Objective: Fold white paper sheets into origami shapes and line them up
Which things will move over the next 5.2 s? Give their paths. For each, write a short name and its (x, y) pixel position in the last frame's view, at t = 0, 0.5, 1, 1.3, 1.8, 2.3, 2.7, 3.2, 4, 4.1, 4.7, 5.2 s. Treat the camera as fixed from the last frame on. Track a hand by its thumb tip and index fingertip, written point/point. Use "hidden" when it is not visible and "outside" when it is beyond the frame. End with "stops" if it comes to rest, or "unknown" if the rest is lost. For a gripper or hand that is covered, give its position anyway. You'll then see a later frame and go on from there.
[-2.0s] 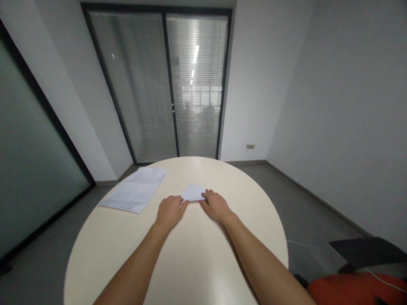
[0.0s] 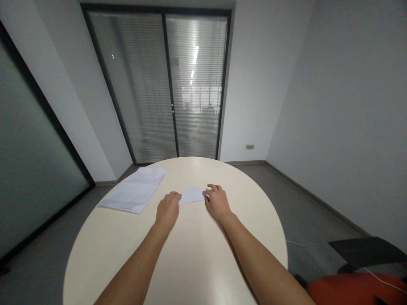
folded white origami paper: (193, 196) (193, 194) (193, 194) (191, 194) (190, 200) (191, 203) (191, 204) (191, 204) (193, 197) stops
left hand: (174, 203)/(181, 197) (183, 204)/(189, 199) (192, 207)/(192, 198) (191, 207)/(191, 198) (191, 207)/(188, 200) (193, 210)/(190, 202) (193, 206)/(191, 200) (194, 211)/(192, 202) (191, 206)/(194, 202) (192, 206)/(195, 202) (192, 207)/(198, 202) (187, 199)/(190, 198)
right hand: (207, 196)/(203, 195) (191, 208)/(191, 198) (197, 201)/(201, 192) (196, 201)/(197, 202) (197, 201)/(196, 203) (198, 206)/(197, 196) (198, 206)/(196, 202) (199, 205)/(199, 204) (196, 206)/(196, 204) (196, 206)/(197, 205) (199, 206)/(194, 203) (196, 204)/(196, 201)

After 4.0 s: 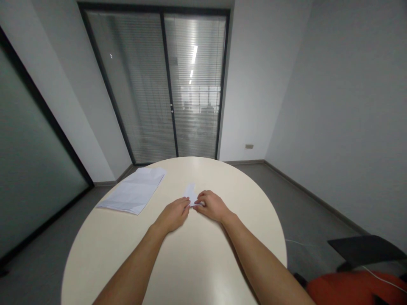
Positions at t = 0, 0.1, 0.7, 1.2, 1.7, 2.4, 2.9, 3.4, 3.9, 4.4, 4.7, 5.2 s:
left hand: (190, 207)/(193, 202) (191, 207)/(194, 203) (191, 207)/(197, 202) (186, 199)/(189, 199) (186, 199)/(189, 198) (179, 199)/(180, 195) (176, 200)/(175, 197) (174, 200)/(175, 197) (174, 200)/(176, 198) (179, 202)/(178, 202) (180, 203)/(179, 202) (182, 203)/(183, 200)
right hand: (195, 207)/(195, 205) (195, 206)/(195, 206) (198, 207)/(193, 203) (195, 205)/(194, 202) (200, 199)/(200, 201) (205, 196)/(201, 192) (208, 195)/(206, 194) (208, 195)/(207, 195) (208, 196)/(207, 197) (206, 198)/(207, 200) (203, 200)/(206, 201) (203, 198)/(202, 201)

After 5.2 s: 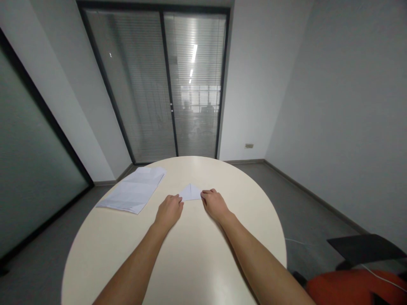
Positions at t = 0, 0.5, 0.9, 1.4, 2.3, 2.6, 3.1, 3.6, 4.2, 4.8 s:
left hand: (181, 202)/(182, 200) (182, 203)/(183, 198) (182, 202)/(183, 198) (182, 203)/(184, 199) (180, 202)/(183, 200) (180, 201)/(182, 200) (180, 200)/(182, 200) (180, 199)/(182, 199) (178, 197)/(181, 196) (183, 199)/(183, 189)
right hand: (203, 197)/(201, 200) (207, 198)/(204, 201) (203, 198)/(203, 200) (204, 198)/(205, 198) (203, 196)/(204, 198) (204, 197)/(205, 199) (208, 198)/(205, 196) (209, 195)/(204, 190) (210, 191)/(202, 184) (207, 190)/(199, 176)

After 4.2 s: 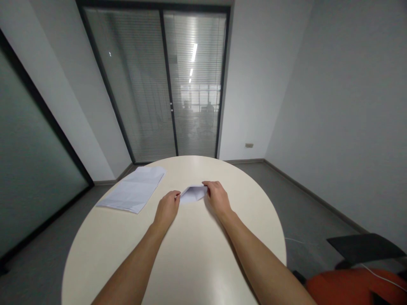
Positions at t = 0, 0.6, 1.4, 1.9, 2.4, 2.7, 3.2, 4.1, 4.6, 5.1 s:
folded white origami paper: (193, 194) (193, 196) (189, 195) (190, 197) (189, 198) (191, 200) (193, 204) stops
left hand: (178, 196)/(181, 195) (183, 198)/(183, 188) (179, 199)/(181, 186) (184, 200)/(187, 192) (186, 203)/(188, 195) (187, 205)/(188, 200) (187, 209)/(189, 206) (187, 209)/(189, 206) (187, 209)/(190, 206) (187, 210)/(191, 203)
right hand: (210, 190)/(202, 183) (207, 189)/(199, 175) (197, 200)/(187, 187) (197, 207)/(185, 192) (195, 208)/(187, 198) (194, 210)/(189, 194) (192, 213)/(193, 194) (199, 207)/(197, 200) (198, 205)/(197, 202) (201, 201)/(197, 201)

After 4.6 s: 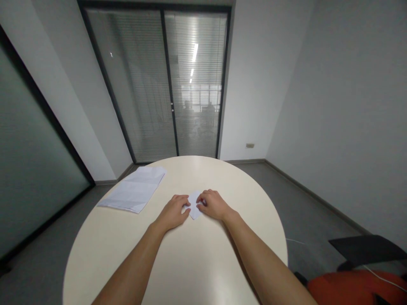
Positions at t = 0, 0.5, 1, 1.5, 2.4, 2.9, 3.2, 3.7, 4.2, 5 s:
left hand: (188, 209)/(191, 206) (188, 210)/(192, 203) (188, 211)/(194, 210) (192, 216)/(195, 211) (191, 206)/(194, 207) (190, 205)/(192, 206) (188, 202)/(190, 204) stops
right hand: (199, 205)/(198, 203) (202, 201)/(198, 201) (202, 204)/(197, 203) (200, 205)/(196, 204) (198, 211)/(198, 211) (199, 204)/(201, 207) (201, 202)/(201, 204) (202, 200)/(200, 201) (204, 201)/(199, 195) (190, 212)/(188, 198)

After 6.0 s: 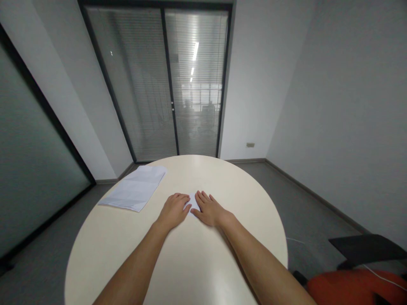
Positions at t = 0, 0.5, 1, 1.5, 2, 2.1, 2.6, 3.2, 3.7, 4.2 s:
folded white origami paper: (194, 204) (194, 205) (195, 205) (196, 205) (195, 205) (195, 205) (195, 204) (197, 196) (197, 191) (197, 198)
left hand: (190, 204)/(193, 201) (190, 207)/(192, 198) (186, 206)/(189, 199) (186, 206)/(190, 199) (186, 205)/(190, 199) (186, 205)/(190, 199) (189, 204)/(193, 203) (187, 202)/(190, 202) (186, 193)/(186, 193) (185, 198)/(188, 197)
right hand: (190, 209)/(195, 195) (198, 205)/(196, 193) (205, 199)/(202, 197) (207, 197)/(205, 197) (207, 196)/(203, 195) (207, 196)/(201, 196) (206, 199)/(202, 198) (208, 192)/(207, 194) (209, 184)/(208, 185) (209, 192)/(208, 192)

